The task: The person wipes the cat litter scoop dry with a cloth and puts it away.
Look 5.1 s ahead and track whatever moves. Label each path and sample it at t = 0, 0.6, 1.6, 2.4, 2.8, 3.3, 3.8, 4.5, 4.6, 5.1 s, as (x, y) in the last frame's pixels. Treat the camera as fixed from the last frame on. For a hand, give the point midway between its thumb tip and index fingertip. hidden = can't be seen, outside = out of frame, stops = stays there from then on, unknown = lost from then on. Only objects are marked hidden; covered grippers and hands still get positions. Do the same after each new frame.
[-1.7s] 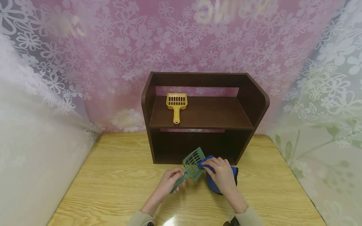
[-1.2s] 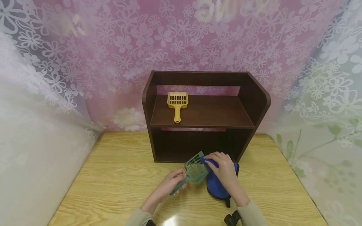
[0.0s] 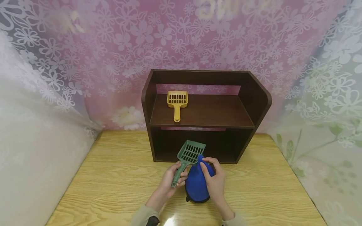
green cat litter scoop: (188, 158) (192, 161) (193, 162) (200, 169) (193, 166) (199, 175) (197, 178) (204, 180) (201, 179) (199, 179)
blue cloth: (199, 181) (206, 175) (206, 177) (208, 184) (210, 184) (212, 182) (217, 184) (203, 185) (207, 184) (213, 186)
left hand: (189, 164) (191, 168) (190, 170) (190, 175) (185, 171) (185, 180) (182, 179) (188, 179) (187, 179) (184, 179)
right hand: (207, 161) (215, 154) (216, 155) (218, 157) (217, 158) (216, 157) (215, 159) (207, 164) (209, 163) (213, 163)

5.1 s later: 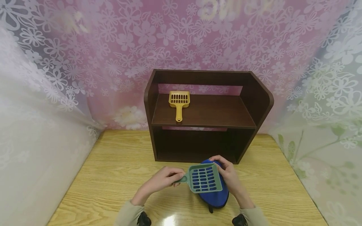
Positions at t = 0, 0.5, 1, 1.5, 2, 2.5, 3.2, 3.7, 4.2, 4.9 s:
green cat litter scoop: (201, 178) (210, 177) (201, 174) (197, 159) (197, 156) (204, 150) (205, 117) (203, 105) (206, 103) (205, 103)
blue cloth: (214, 186) (201, 193) (216, 183) (208, 187) (214, 185) (214, 184) (215, 184) (217, 184) (216, 183) (222, 186)
left hand: (186, 179) (196, 177) (187, 176) (188, 166) (188, 163) (193, 158) (201, 128) (208, 116) (210, 111) (209, 110)
right hand: (214, 162) (207, 165) (219, 158) (218, 162) (224, 162) (226, 160) (226, 161) (228, 161) stops

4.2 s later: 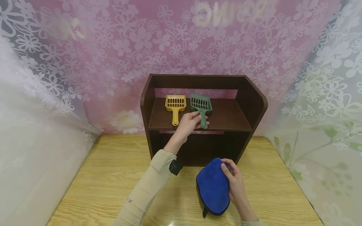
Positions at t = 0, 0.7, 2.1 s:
blue cloth: (213, 186) (219, 189) (232, 195)
left hand: (206, 114) (205, 113) (186, 137)
right hand: (225, 163) (227, 163) (246, 171)

